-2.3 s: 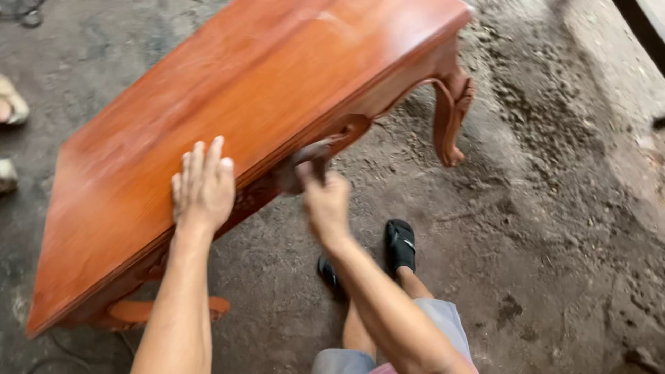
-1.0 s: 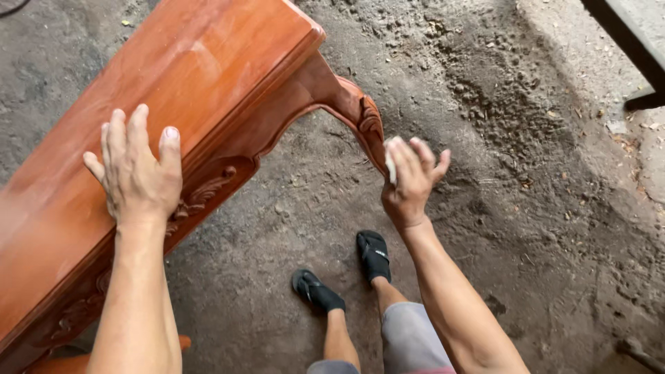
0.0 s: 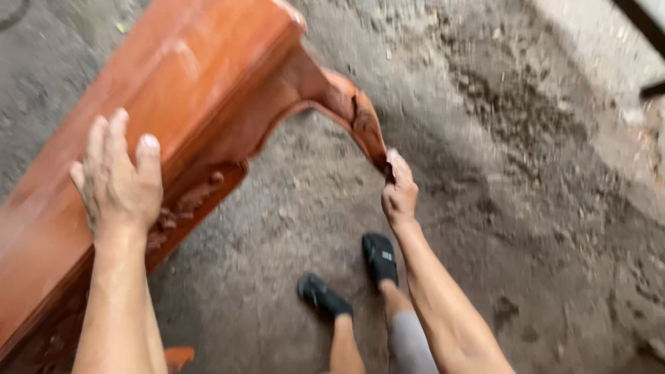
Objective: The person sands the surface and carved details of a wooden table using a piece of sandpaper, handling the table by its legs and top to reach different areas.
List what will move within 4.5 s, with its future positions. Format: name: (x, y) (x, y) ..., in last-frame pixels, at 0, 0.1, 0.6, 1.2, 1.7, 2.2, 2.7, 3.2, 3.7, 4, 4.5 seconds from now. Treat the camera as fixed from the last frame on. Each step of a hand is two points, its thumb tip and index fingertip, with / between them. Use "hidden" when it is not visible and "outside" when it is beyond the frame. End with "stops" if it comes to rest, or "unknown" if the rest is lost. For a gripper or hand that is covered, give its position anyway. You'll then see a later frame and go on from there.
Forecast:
carved reddish wooden table: (140, 156) (132, 141) (138, 149) (97, 189) (45, 234) (114, 211) (139, 211) (140, 220) (114, 228) (121, 223) (121, 210)
piece of sandpaper: (390, 169) (381, 118) (404, 178) (360, 165) (164, 152) (138, 208) (83, 304) (196, 233) (212, 219) (207, 223) (149, 280)
left hand: (144, 136)/(112, 107) (143, 136)/(110, 107) (141, 136)/(110, 105) (129, 147)/(103, 118) (112, 219)/(124, 154) (99, 202)/(95, 190) (84, 299)/(81, 295) (201, 215)/(200, 221) (217, 209)/(213, 211) (212, 213)/(205, 213) (149, 268)/(150, 274)
right hand: (387, 151)/(390, 131) (376, 115)/(380, 94) (402, 178)/(410, 163) (365, 166)/(364, 167) (166, 158)/(153, 141) (231, 91)/(257, 46) (258, 92)/(284, 58) (259, 98)/(279, 61) (294, 76)/(287, 68) (292, 76)/(292, 75) (166, 204)/(177, 188)

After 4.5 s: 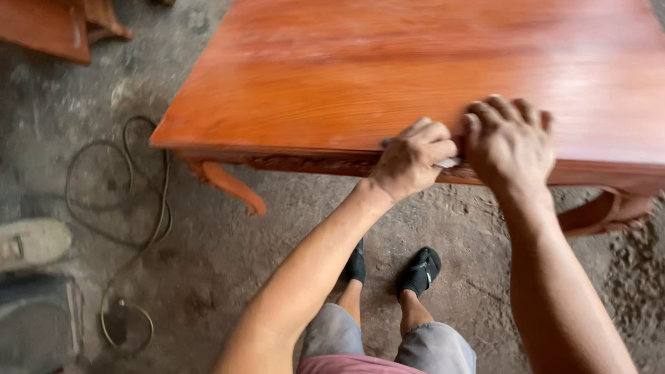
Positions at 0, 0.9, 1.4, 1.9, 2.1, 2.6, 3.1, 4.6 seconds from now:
carved reddish wooden table: (436, 83) (417, 105) (415, 102) (419, 102) (418, 103) (413, 111) (424, 143) (416, 151)
piece of sandpaper: (442, 161) (300, 170) (206, 176) (222, 171) (198, 187) (316, 218) (290, 240) hidden
left hand: (454, 154)/(450, 159) (301, 155)/(297, 166) (200, 178)/(200, 176) (260, 175)/(202, 167) (211, 182)/(201, 182) (295, 209)/(297, 198) (274, 235)/(290, 225) (312, 176)/(299, 170)
right hand: (487, 118)/(494, 112) (537, 141)/(536, 124) (557, 144)/(554, 132) (563, 150)/(557, 142) (563, 154)/(557, 146) (511, 153)/(528, 142) (486, 254)/(471, 205) (503, 242)/(505, 221)

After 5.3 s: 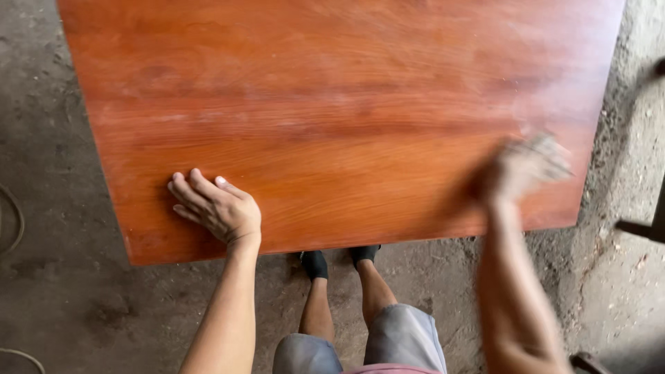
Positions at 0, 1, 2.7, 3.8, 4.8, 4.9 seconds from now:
piece of sandpaper: (538, 154) (608, 32) outside outside (616, 29) outside
left hand: (220, 177)/(193, 169) (367, 22)/outside (374, 21)/outside stops
right hand: (482, 142)/(527, 124) (558, 62)/(582, 43) outside (568, 5)/outside (586, 38)/(620, 19) outside

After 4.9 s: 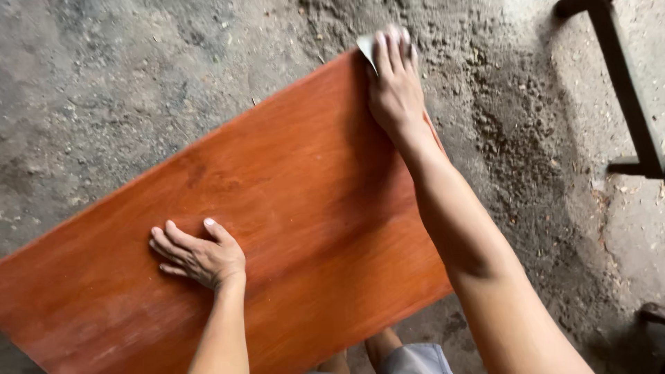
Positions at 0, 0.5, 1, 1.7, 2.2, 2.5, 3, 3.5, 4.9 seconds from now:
piece of sandpaper: (382, 49) (290, 231) (401, 280) (475, 212) (471, 96) (432, 110) (430, 97) (414, 78) hidden
left hand: (210, 220)/(167, 222) (207, 218)/(161, 222) (222, 213)/(179, 209) (341, 126)/(296, 99) (343, 132)/(301, 103) (342, 130)/(299, 100) (342, 128)/(299, 99) (345, 132)/(302, 100) (341, 136)/(300, 106)
right hand: (373, 74)/(385, 41) (317, 254)/(294, 227) (395, 300)/(401, 276) (464, 219)/(472, 191) (462, 96)/(467, 94) (430, 118)/(433, 101) (430, 94)/(427, 97) (415, 78)/(417, 82) (394, 31)/(398, 30)

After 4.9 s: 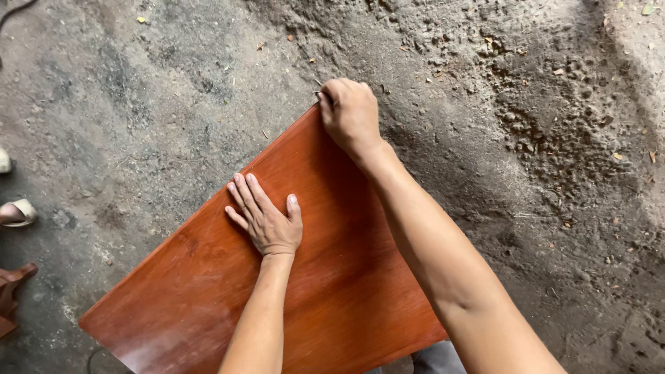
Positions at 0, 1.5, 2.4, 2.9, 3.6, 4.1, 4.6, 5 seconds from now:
carved reddish wooden table: (291, 270) (271, 343) outside outside outside outside outside outside
left hand: (293, 194)/(248, 175) (383, 364)/(371, 365) outside outside outside outside outside outside
right hand: (325, 98)/(330, 97) outside outside outside outside outside outside outside

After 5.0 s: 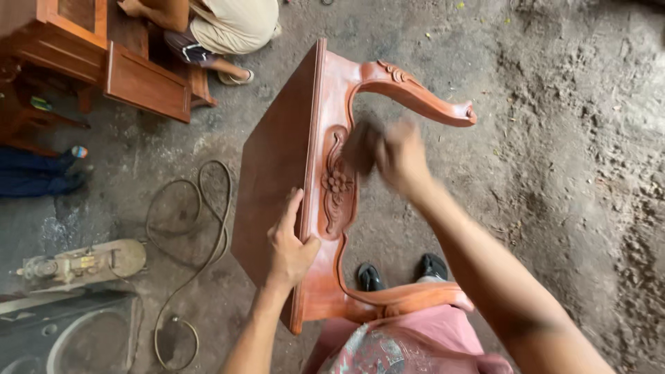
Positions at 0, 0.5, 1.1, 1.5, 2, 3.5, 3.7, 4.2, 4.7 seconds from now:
carved reddish wooden table: (306, 182) (305, 185) (310, 181) (310, 189) (309, 188) (321, 178) (318, 180) (307, 187) (302, 197)
piece of sandpaper: (362, 148) (355, 60) (341, 171) (342, 140) (344, 163) (351, 86) (337, 38) (315, 82) (344, 186)
left hand: (308, 232)/(295, 188) (308, 238)/(294, 193) (313, 236)/(299, 196) (313, 235)/(298, 200) (316, 250)/(298, 217) (322, 255)/(304, 219) (323, 257)/(304, 221) (320, 257)/(302, 221) (314, 264)/(297, 228)
right hand: (371, 141)/(363, 135) (353, 89)/(351, 71) (341, 207)/(327, 182) (335, 171)/(330, 145) (329, 192)/(329, 166) (343, 100)/(342, 78) (334, 61)/(334, 40) (318, 94)/(315, 65) (355, 182)/(348, 168)

